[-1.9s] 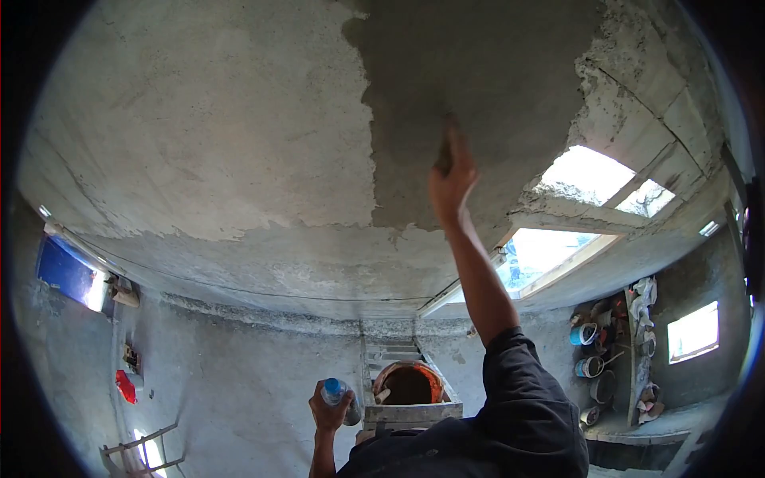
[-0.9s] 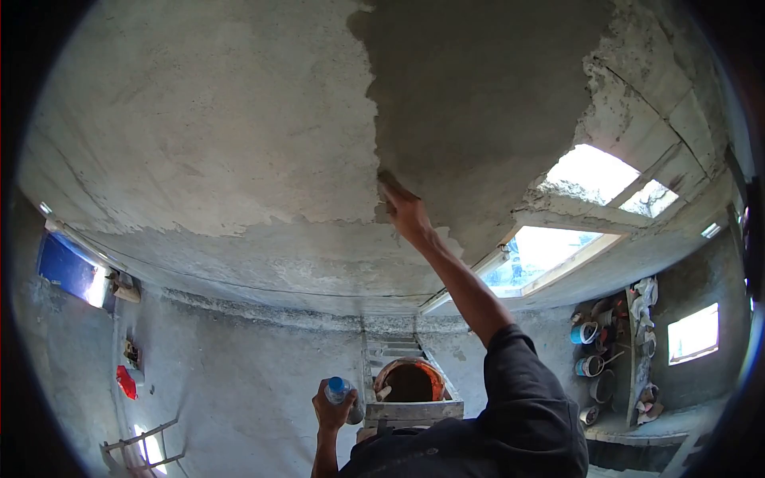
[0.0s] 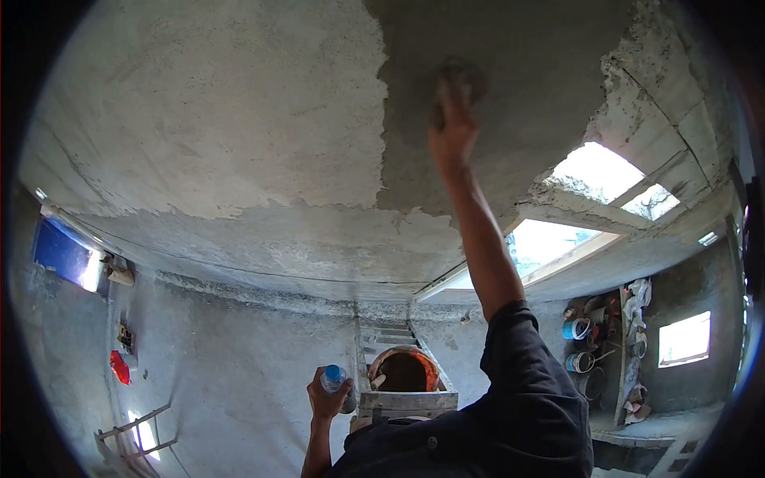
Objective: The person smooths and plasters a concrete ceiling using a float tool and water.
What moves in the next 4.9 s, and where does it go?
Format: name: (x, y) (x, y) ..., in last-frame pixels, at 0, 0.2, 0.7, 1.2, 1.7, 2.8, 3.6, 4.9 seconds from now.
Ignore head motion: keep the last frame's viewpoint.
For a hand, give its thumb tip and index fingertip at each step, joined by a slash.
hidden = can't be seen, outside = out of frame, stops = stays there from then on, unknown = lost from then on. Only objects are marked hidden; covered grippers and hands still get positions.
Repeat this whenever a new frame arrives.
clear plastic water bottle with blue cap: (336, 382) (337, 382) (336, 382) (338, 383) (336, 383) (383, 408) (418, 390) (418, 383)
gray-brown sponge float: (449, 96) (391, 181) (395, 155) (415, 131) (419, 118) (424, 347) (487, 342) (477, 347)
left hand: (352, 380)/(335, 374) (353, 380)/(336, 374) (352, 380)/(335, 374) (352, 381)/(336, 374) (352, 380)/(335, 376) (434, 388)/(398, 378) (446, 396)/(430, 364) (451, 382)/(424, 360)
right hand: (442, 112)/(441, 85) (397, 181)/(386, 158) (395, 172)/(382, 152) (409, 153)/(401, 132) (412, 140)/(410, 119) (429, 347)/(424, 342) (487, 344)/(485, 339) (483, 342)/(480, 338)

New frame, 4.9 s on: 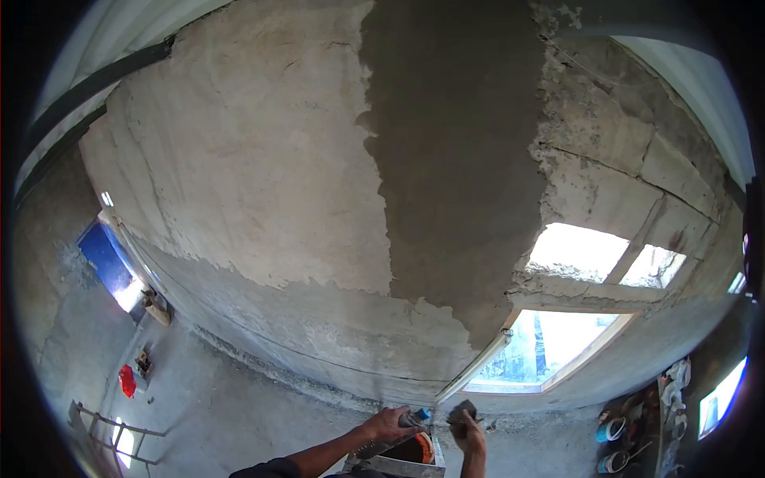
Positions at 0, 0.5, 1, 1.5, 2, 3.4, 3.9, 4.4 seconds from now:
clear plastic water bottle with blue cap: (394, 430) (367, 422) (348, 423) (341, 426) (344, 419) (351, 421) (355, 413) (351, 420)
gray-brown sponge float: (461, 416) (461, 432) (435, 375) (483, 262) (489, 261) (513, 259) (462, 279) (456, 276)
left hand: (422, 431)/(406, 415) (385, 424)/(372, 414) (357, 420)/(345, 413) (350, 420)/(337, 415) (350, 410)/(337, 405) (358, 417)/(345, 409) (364, 410)/(351, 402) (360, 416)/(348, 409)
right hand: (467, 411)/(465, 408) (466, 425)/(464, 423) (441, 370)/(439, 367) (479, 273)/(495, 256) (484, 269)/(504, 258) (507, 262)/(523, 247) (457, 286)/(470, 274) (460, 280)/(472, 265)

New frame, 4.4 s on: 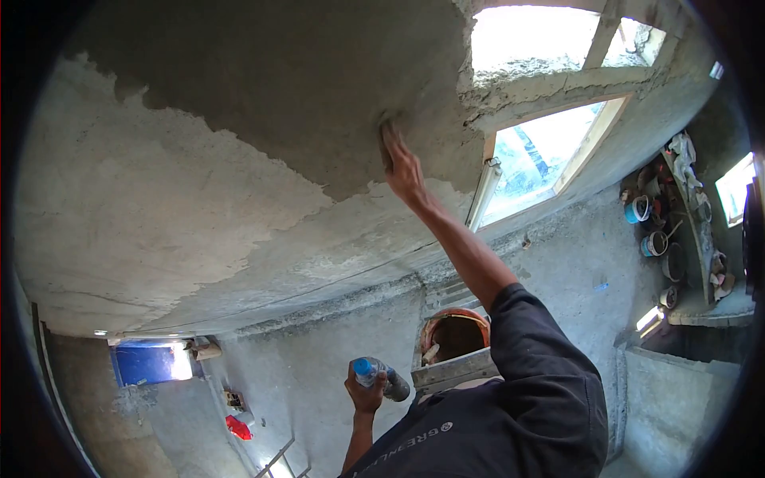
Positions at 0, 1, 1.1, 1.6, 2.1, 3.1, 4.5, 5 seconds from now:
clear plastic water bottle with blue cap: (380, 378) (385, 379) (385, 382) (383, 393) (383, 392) (383, 389) (421, 378) (437, 381)
gray-brown sponge float: (387, 143) (439, 251) (433, 201) (410, 136) (406, 140) hidden (515, 315) (470, 318)
left hand: (384, 369)/(371, 366) (396, 365)/(381, 363) (397, 369)/(382, 366) (386, 373)/(371, 371) (387, 373)/(373, 372) (392, 375)/(376, 373) (444, 365)/(420, 345) (472, 352)/(451, 343)
right hand: (397, 144)/(398, 118) (437, 241)/(438, 231) (431, 184)/(442, 156) (405, 131)/(432, 87) (404, 134)/(426, 92) (512, 251)/(518, 254) (514, 307)/(507, 306) (473, 308)/(461, 308)

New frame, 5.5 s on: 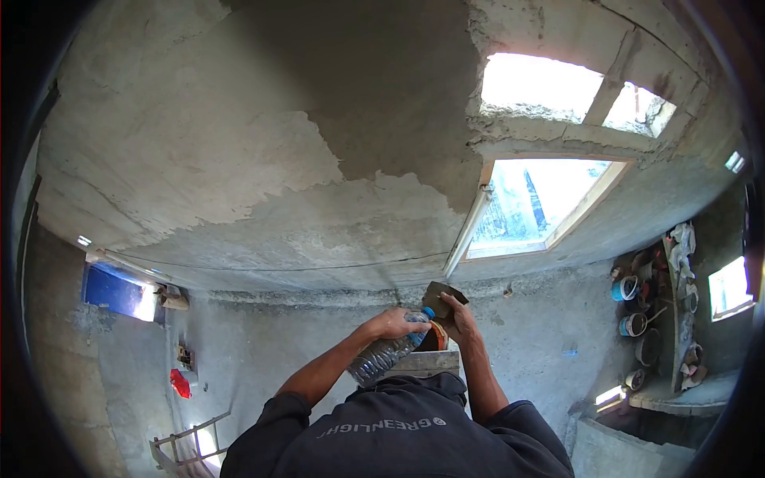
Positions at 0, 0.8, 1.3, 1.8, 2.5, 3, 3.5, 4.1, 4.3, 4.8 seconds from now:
clear plastic water bottle with blue cap: (388, 348) (398, 333) (379, 318) (356, 326) (349, 329) (338, 334) (340, 331) stops
gray-brown sponge float: (442, 300) (445, 302) (464, 299) (458, 258) (463, 173) (423, 125) (449, 114) (442, 131) (453, 85) (434, 101)
left hand: (430, 328)/(414, 323) (432, 329)/(418, 313) (401, 324)/(388, 310) (375, 326)/(361, 319) (365, 331)/(352, 326) (349, 331)/(337, 327) (352, 328)/(341, 324) stops
right hand: (445, 295)/(436, 291) (442, 303)/(437, 297) (461, 295)/(461, 288) (458, 256)/(458, 253) (463, 168)/(469, 165) (424, 129)/(429, 110) (451, 116)/(458, 101) (443, 131)/(447, 110) (453, 96)/(460, 75) (434, 106)/(442, 88)

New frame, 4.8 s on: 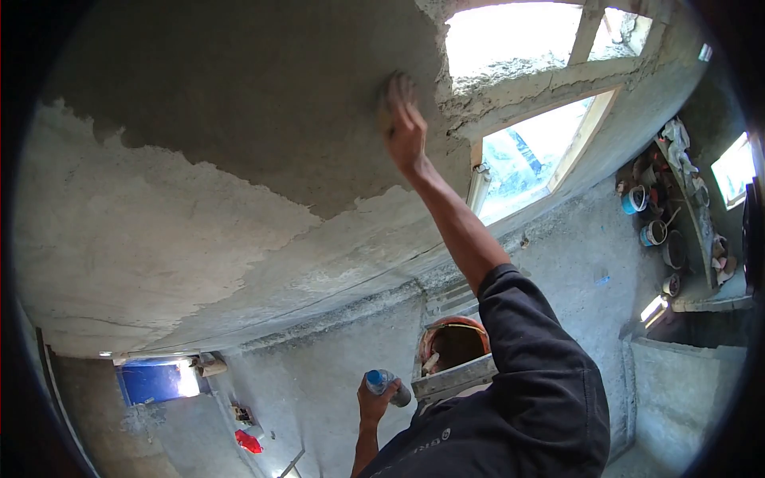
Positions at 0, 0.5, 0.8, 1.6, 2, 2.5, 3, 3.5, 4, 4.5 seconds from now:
gray-brown sponge float: (392, 104) (380, 128) (425, 91) (387, 149) (389, 119) (384, 143) (420, 110) (409, 110) (408, 137) (411, 129)
right hand: (395, 109)/(396, 83) (385, 139)/(377, 114) (422, 99)/(427, 69) (391, 149)/(379, 128) (396, 127)/(387, 98) (388, 147)/(374, 127) (421, 111)/(417, 84) (413, 104)/(410, 76) (409, 129)/(405, 106) (413, 125)/(404, 107)

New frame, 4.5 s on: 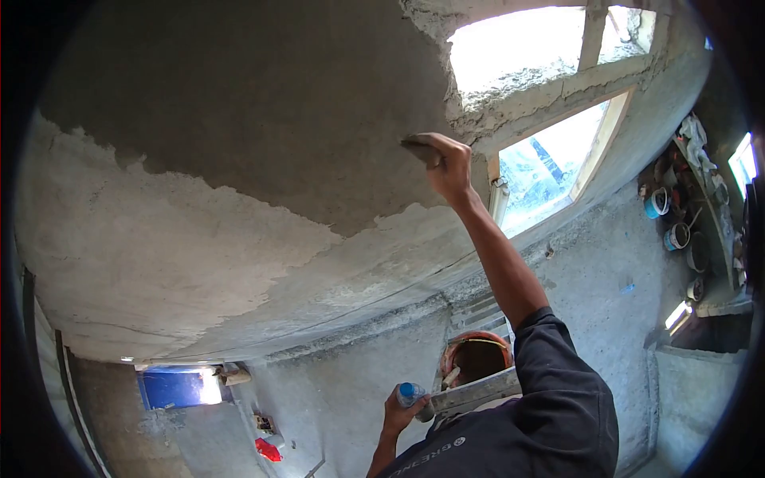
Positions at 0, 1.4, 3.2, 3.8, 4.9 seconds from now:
gray-brown sponge float: (422, 149) (420, 111) hidden (496, 155) (430, 101)
right hand: (423, 146)/(414, 129) (427, 125)/(423, 96) (562, 287)/(562, 288) (500, 158)/(510, 144) (431, 114)/(424, 81)

